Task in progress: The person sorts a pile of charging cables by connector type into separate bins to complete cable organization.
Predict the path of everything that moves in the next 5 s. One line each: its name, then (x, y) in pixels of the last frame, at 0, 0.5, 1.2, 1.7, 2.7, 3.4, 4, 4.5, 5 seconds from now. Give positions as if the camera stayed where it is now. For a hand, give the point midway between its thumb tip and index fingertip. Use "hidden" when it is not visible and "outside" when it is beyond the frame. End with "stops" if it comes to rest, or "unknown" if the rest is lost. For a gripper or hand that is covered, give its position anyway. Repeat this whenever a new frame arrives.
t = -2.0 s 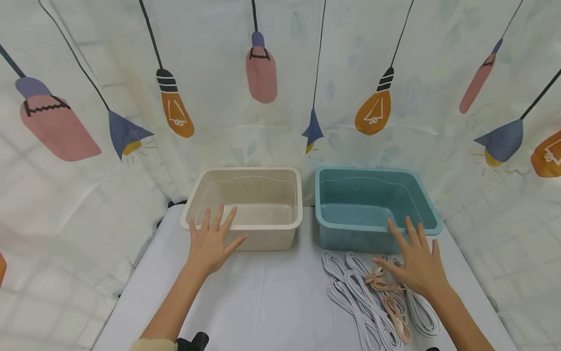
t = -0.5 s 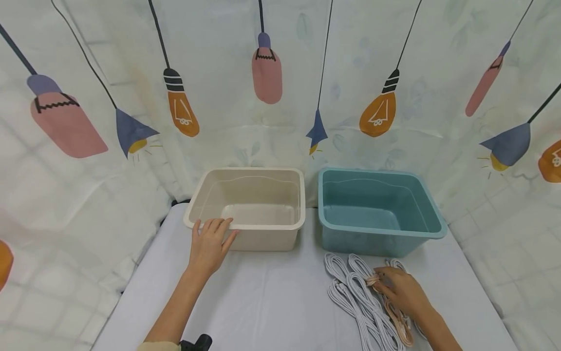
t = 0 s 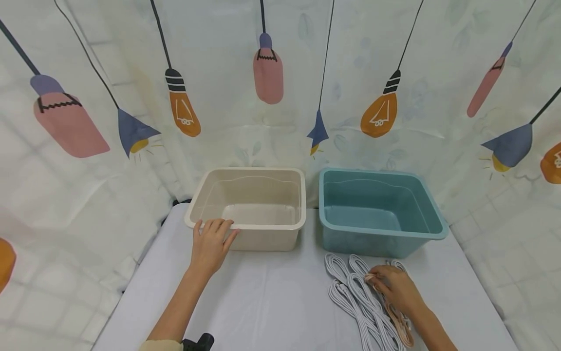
small coiled pink cable: (372, 278) (372, 270) (367, 262) (361, 254) (343, 225) (325, 203) (310, 189) (298, 177) (288, 170)
right hand: (363, 280) (363, 274) (359, 268) (353, 259) (333, 230) (315, 207) (297, 193) (286, 180) (275, 172)

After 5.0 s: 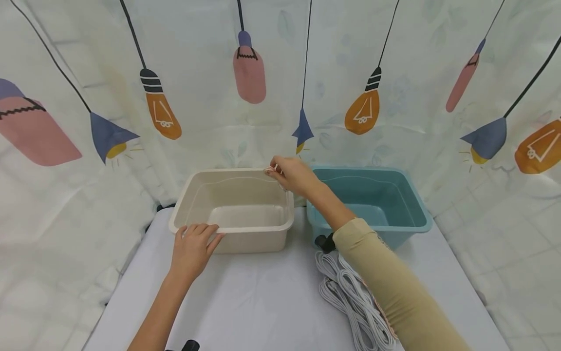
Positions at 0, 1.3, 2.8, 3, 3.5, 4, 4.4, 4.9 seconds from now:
small coiled pink cable: (273, 171) (241, 225) stops
right hand: (260, 173) (262, 168) (313, 214) (321, 222) (337, 241) (355, 256) (361, 266) (362, 282)

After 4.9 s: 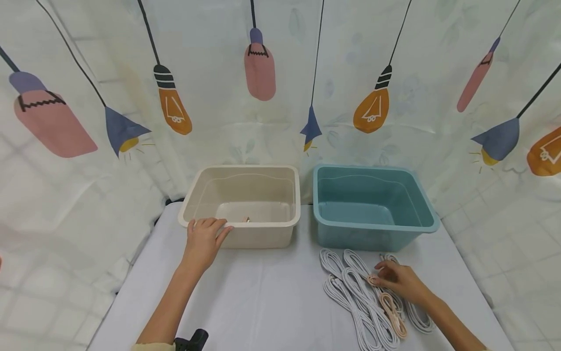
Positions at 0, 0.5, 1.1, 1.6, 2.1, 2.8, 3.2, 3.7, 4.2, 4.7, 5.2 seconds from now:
small coiled pink cable: (380, 283) (379, 278) (376, 269) (368, 262) (355, 254) (336, 231) (326, 212) (313, 198) (296, 180) (284, 167) (277, 160)
right hand: (368, 280) (365, 283) (363, 273) (355, 266) (343, 258) (324, 236) (314, 216) (302, 201) (285, 182) (272, 168) (263, 160)

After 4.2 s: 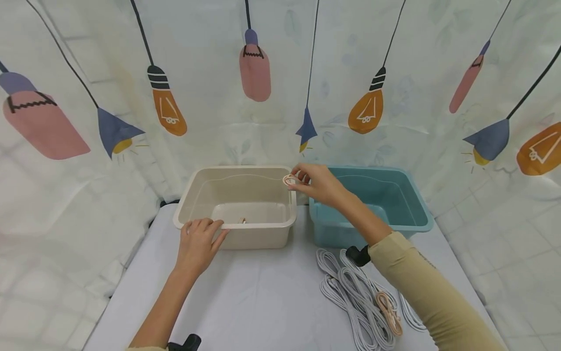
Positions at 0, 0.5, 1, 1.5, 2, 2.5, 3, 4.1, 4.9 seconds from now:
small coiled pink cable: (292, 181) (280, 168) (273, 161) (267, 209) stops
right hand: (281, 183) (268, 169) (259, 162) (256, 155) (268, 166) (281, 179) (296, 194) (324, 229) (346, 260)

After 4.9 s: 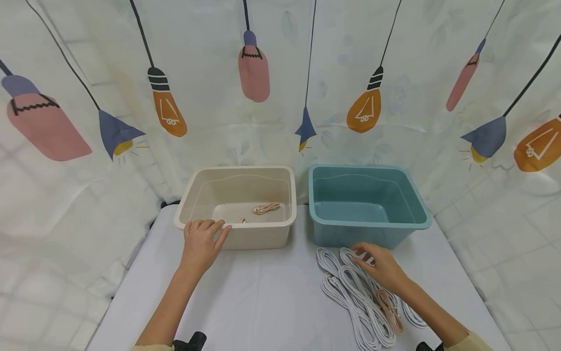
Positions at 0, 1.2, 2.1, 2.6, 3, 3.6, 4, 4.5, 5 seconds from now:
long pink cable bundle: (389, 311) (390, 311) (381, 296) (371, 282) (355, 270) (338, 258) (329, 247) (315, 228) (304, 211)
right hand: (345, 258) (371, 297) (368, 284) (361, 269) (347, 261) (333, 250) (325, 241) (313, 221) (302, 202)

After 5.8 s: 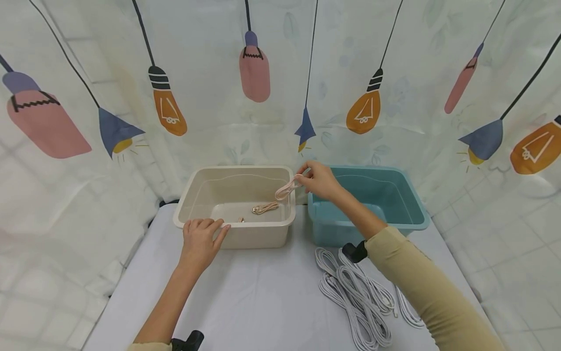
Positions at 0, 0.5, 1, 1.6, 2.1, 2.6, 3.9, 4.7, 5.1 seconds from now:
long pink cable bundle: (288, 188) (280, 175) (277, 171) (265, 209) stops
left hand: (215, 227) (216, 227) (216, 227) (216, 228) (217, 226) (224, 223) (259, 218) (290, 219) (303, 221)
right hand: (288, 177) (282, 166) (276, 160) (276, 173) (289, 180) (303, 191) (349, 231) (372, 248) (380, 254)

